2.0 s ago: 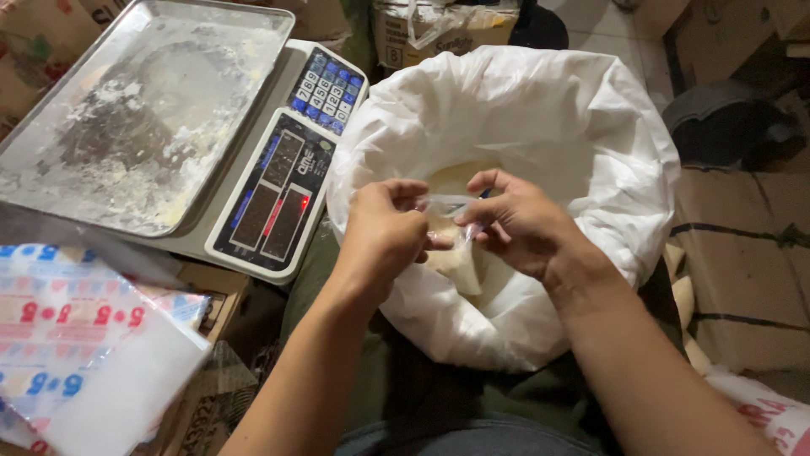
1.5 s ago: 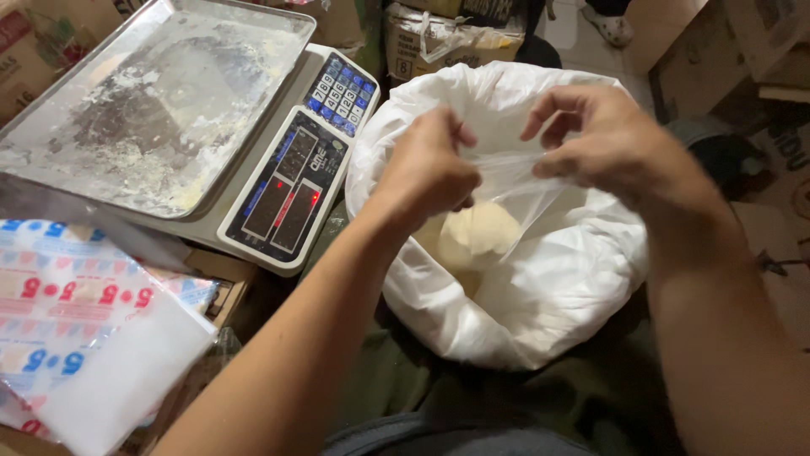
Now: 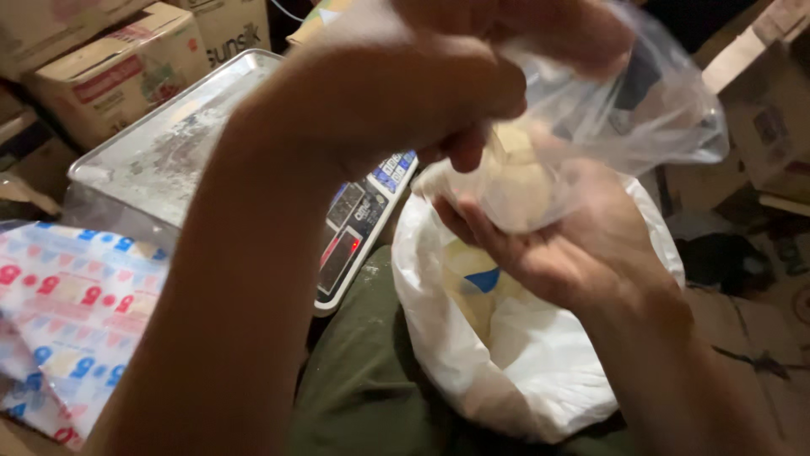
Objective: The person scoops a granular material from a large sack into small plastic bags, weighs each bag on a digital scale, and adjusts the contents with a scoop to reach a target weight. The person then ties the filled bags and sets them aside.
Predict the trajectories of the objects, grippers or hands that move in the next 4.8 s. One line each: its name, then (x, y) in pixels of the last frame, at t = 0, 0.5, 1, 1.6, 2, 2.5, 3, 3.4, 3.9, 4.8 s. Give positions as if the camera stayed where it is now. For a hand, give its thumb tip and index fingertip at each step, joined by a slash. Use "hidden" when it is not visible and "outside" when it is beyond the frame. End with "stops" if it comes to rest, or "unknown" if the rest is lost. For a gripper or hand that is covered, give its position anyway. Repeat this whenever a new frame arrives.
clear plastic bag of pale granules: (525, 175) (329, 104) (246, 122) (265, 157) stops
blue plastic scoop: (482, 280) hidden hidden (479, 271) (487, 278) (488, 259) (500, 333) (496, 295) (460, 294) hidden
left hand: (498, 96)/(572, 51) (262, 82)/(286, 41) (256, 147)/(241, 101) (377, 193)/(385, 162) (511, 306)/(524, 295) (518, 361)/(502, 357) (494, 384)/(489, 368) (508, 392)/(495, 375) (504, 404)/(494, 378) (501, 402)/(494, 378)
right hand: (541, 127)/(456, 145) (286, 83)/(257, 79) (297, 112)/(274, 149) (504, 268)/(500, 259) (508, 287)/(502, 267) (508, 273)/(505, 270) (513, 340)/(522, 343) (523, 296)/(527, 298) (475, 313)/(467, 305) (458, 348)/(462, 346)

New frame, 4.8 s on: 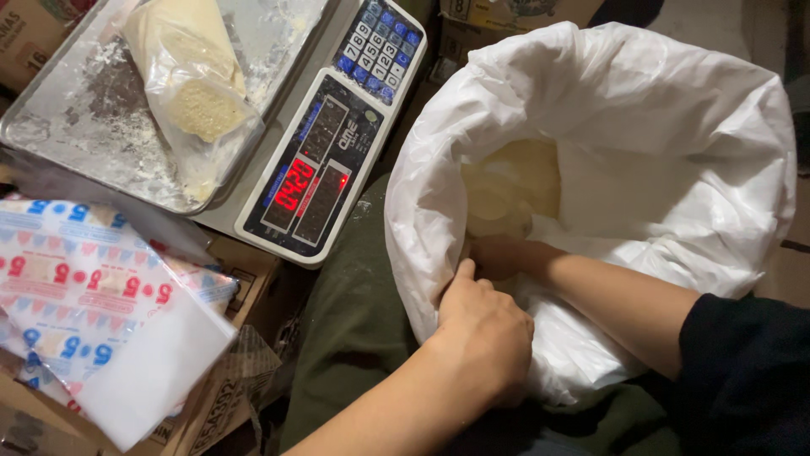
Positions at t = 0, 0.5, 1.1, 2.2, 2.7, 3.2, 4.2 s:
clear plastic bag of pale granules: (192, 82) (192, 82) (192, 82) (192, 82) (192, 82) (162, 50) (148, 79)
blue plastic scoop: hidden hidden (510, 258) (652, 100) (332, 112) (203, 131) (229, 122)
left hand: (503, 381)/(500, 344) (508, 376)/(504, 340) (508, 361)/(505, 340) (502, 350)/(455, 324) (177, 163)/(49, 134) (148, 163)/(133, 151) (166, 180)/(120, 164)
right hand: (471, 276)/(477, 273) (497, 296)/(506, 297) (546, 247)/(537, 239) (780, 86)/(752, 85) (443, 84)/(432, 74) (266, 104)/(273, 100) (256, 46)/(264, 9)

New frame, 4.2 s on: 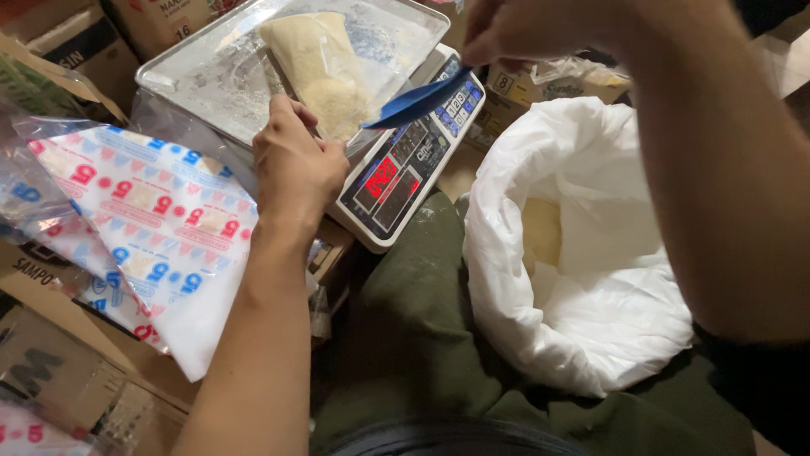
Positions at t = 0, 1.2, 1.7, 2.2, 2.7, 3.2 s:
clear plastic bag of pale granules: (316, 76) (343, 80) stops
blue plastic scoop: (415, 105) hidden hidden (569, 285) (610, 206) (494, 153)
left hand: (336, 142)/(307, 123) (571, 181)/(554, 162) (585, 191)/(568, 170) (512, 113)/(508, 109) (402, 107)/(391, 109) (348, 136)/(298, 120)
right hand: (468, 58)/(468, 40) (542, 303)/(522, 297) (541, 323)/(538, 323) (613, 267)/(611, 273) (669, 181)/(662, 184) (585, 125)/(572, 132)

